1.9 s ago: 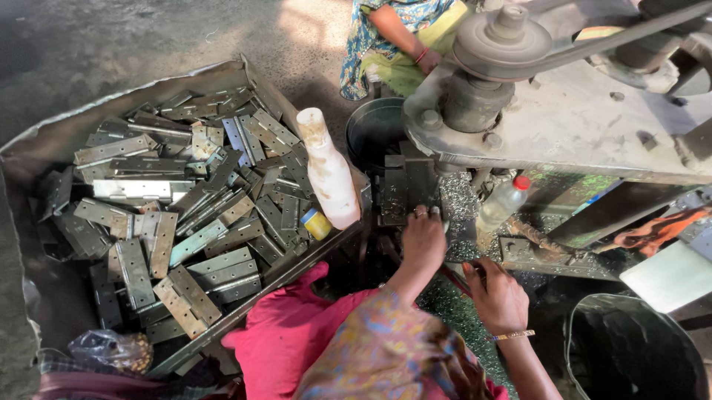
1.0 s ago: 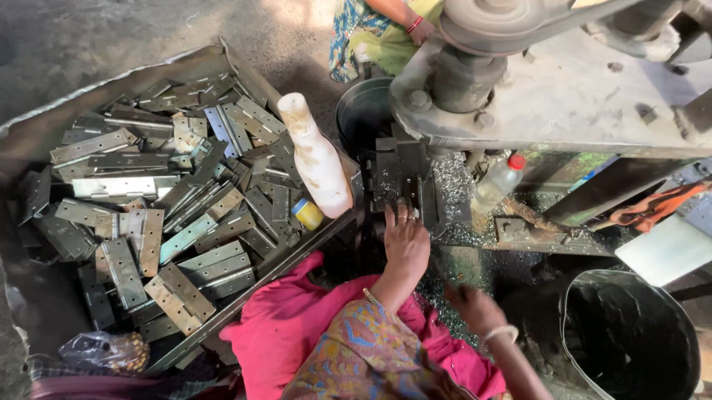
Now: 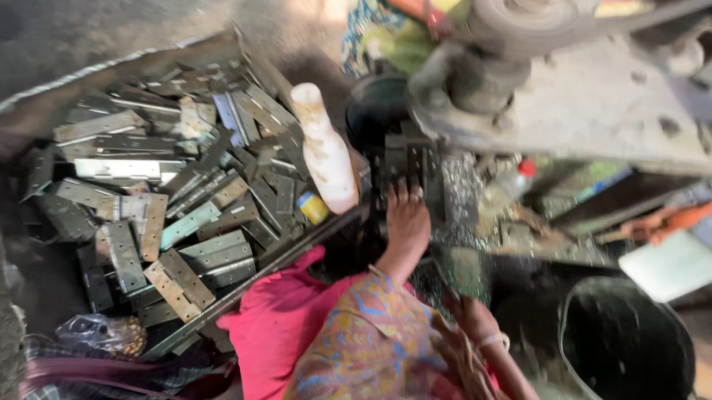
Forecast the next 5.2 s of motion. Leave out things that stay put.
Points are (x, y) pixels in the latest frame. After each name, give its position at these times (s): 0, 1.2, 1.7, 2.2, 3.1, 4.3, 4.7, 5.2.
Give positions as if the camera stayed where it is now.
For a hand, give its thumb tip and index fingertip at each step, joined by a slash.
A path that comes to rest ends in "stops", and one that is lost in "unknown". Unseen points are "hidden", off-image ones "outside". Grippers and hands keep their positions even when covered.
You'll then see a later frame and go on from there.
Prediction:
bent metal lever handle: (445, 284) (445, 292) (440, 267) (453, 251) (456, 269) (446, 300) (447, 294) (469, 271)
tan steel hinge: (179, 284) (179, 284) (179, 284) (173, 272) (418, 194) (418, 175) (420, 163) (447, 218)
left hand: (419, 212)/(415, 200) (419, 201)/(413, 190) (348, 251)/(345, 237) (212, 225)/(214, 219) (422, 244)/(419, 233) (424, 214)/(422, 204) (426, 193)/(420, 183) (435, 249)/(440, 236)
right hand: (444, 302)/(454, 309) (452, 303)/(459, 309) (463, 280)/(474, 271) (478, 257)/(491, 266) (465, 275)/(481, 277) (459, 315)/(461, 328) (465, 325)/(471, 324) (492, 291)/(493, 272)

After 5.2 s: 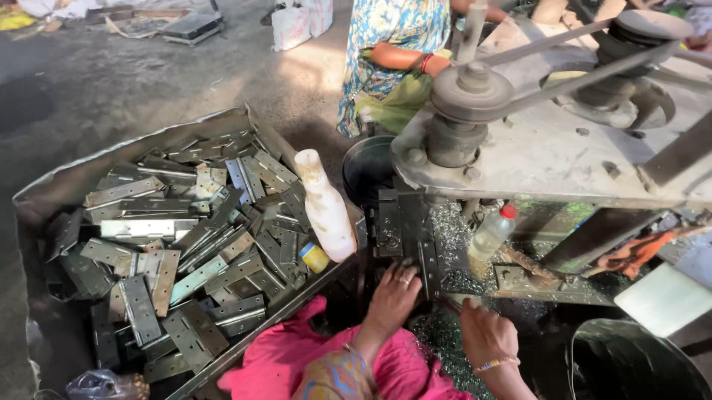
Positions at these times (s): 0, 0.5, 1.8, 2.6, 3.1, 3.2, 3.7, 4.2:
bent metal lever handle: (447, 303) (438, 292) (434, 322) (430, 330) (429, 295) (430, 293) (434, 298) (445, 300)
tan steel hinge: (421, 253) (403, 225) (390, 216) (380, 209) hidden hidden hidden hidden
grey steel hinge: (239, 314) (239, 314) (239, 314) (239, 314) (231, 303) (231, 296) (227, 295) (417, 219)
left hand: (413, 283)/(416, 271) (421, 260)/(411, 253) (399, 248)/(393, 237) (399, 250)/(388, 233) (225, 302)/(230, 279) (230, 301)/(233, 276) (222, 299)/(222, 279) (415, 256)/(411, 231)
right hand: (470, 321)/(469, 302) (464, 310)/(464, 295) (446, 350)/(457, 348) (444, 349)/(451, 337) (447, 305)/(457, 304) (447, 305)/(457, 304) (450, 310)/(459, 305) (457, 318)/(466, 307)

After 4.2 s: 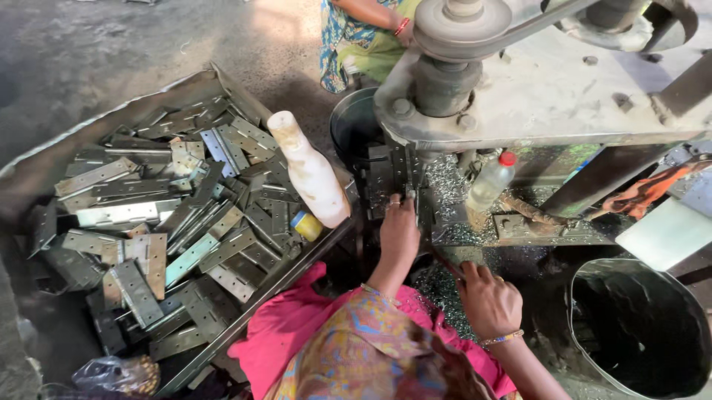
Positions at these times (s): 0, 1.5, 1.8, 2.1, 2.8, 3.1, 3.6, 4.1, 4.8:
bent metal lever handle: (446, 263) (447, 293) (449, 295) (445, 282) (447, 293) (440, 291) (456, 264) (450, 255) (448, 278)
grey steel hinge: (407, 183) (393, 191) (399, 187) (398, 186) (400, 175) (395, 167) (423, 235) (402, 202) (399, 185)
left hand: (415, 222)/(410, 197) (412, 233)/(402, 221) (412, 222)/(403, 203) (407, 223)/(398, 208) (407, 197)/(402, 188) (403, 187)/(398, 178) (415, 251)/(420, 242) (413, 240)/(411, 231) (411, 226)/(405, 224)
right hand: (459, 281)/(468, 270) (451, 312)/(462, 309) (451, 307)/(463, 310) (451, 298)/(463, 300) (449, 311)/(457, 309) (449, 309)/(457, 305) (461, 252)/(475, 245) (463, 249)/(476, 249) (455, 301)/(469, 307)

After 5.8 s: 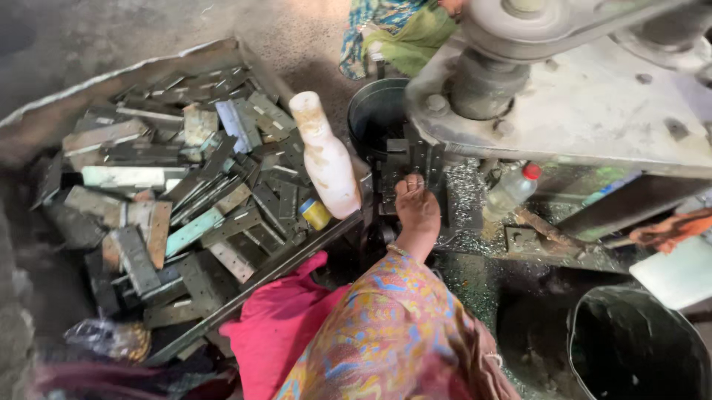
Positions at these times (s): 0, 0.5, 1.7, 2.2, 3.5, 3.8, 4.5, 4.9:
bent metal lever handle: (453, 285) (458, 274) (450, 278) (475, 255) (457, 290) (451, 287) (455, 281) (463, 278)
dark grey steel hinge: (207, 284) (207, 284) (222, 273) (410, 264) (423, 185) (421, 177) (425, 163) (425, 167)
left hand: (427, 198)/(426, 199) (275, 245)/(265, 240) (236, 284)/(218, 271) (401, 261)/(392, 244) (430, 218)/(428, 211) (430, 213)/(427, 207) (429, 193)/(426, 190) (438, 199)/(433, 178)
right hand: (457, 314)/(463, 314) (460, 292)/(478, 282) (450, 305)/(467, 274) (412, 298)/(424, 251) (460, 304)/(470, 302) (462, 300)/(459, 307) (462, 304)/(467, 303) (470, 286)/(481, 270)

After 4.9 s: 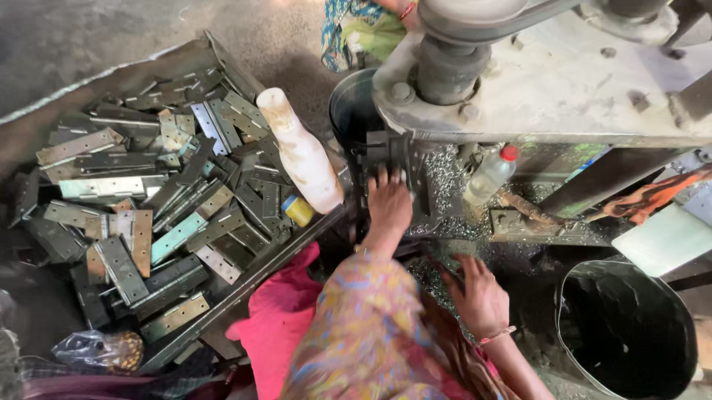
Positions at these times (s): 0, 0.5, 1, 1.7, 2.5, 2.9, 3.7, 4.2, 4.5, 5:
bent metal lever handle: (443, 270) (448, 273) (440, 253) (443, 280) (441, 276) (435, 273) (444, 278) (440, 270) (442, 261) (437, 251)
dark grey steel hinge: (395, 164) (420, 176) (404, 187) (402, 188) (403, 169) (399, 165) (400, 167) hidden hidden hidden
left hand: (411, 194)/(406, 174) (428, 202)/(426, 200) (409, 225)/(406, 220) (409, 222)/(407, 223) (414, 211)/(411, 211) (409, 206)/(406, 206) (407, 196)/(405, 196) (371, 214)/(368, 209) (250, 261)/(215, 261) (242, 252)/(207, 251)
right hand: (450, 277)/(460, 260) (457, 263)/(466, 257) (446, 261)/(460, 255) (443, 300)/(451, 298) (441, 295)/(451, 297) (444, 295)/(453, 295) (446, 291)/(456, 292) (464, 277)/(465, 275) (456, 246)/(469, 249) (451, 243)/(463, 244)

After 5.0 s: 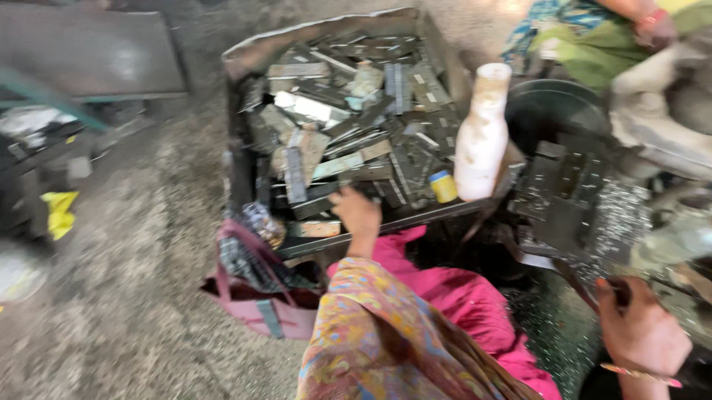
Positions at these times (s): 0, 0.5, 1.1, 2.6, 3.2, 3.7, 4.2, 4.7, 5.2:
bent metal lever handle: (578, 287) (570, 283) (570, 283) (613, 269) (562, 319) (564, 323) (555, 325) (576, 320) (612, 311)
brownish steel hinge: (315, 229) hidden hidden (588, 232) (580, 193) (580, 191) (584, 184) (585, 181) (614, 203)
left hand: (373, 199)/(346, 185) (333, 212)/(324, 190) (313, 222)/(323, 213) (558, 225)/(563, 209) (569, 242)/(567, 228) (575, 230)/(573, 214) (572, 217)/(575, 202) (574, 226)/(573, 203) (603, 231)/(603, 219)
right hand: (602, 285)/(618, 294) (595, 288)/(607, 295) (591, 287)/(603, 298) (612, 281)/(635, 265) (559, 340)/(569, 351) (557, 338)/(567, 347) (557, 345)/(570, 356) (588, 331)/(609, 329) (638, 296)/(649, 294)

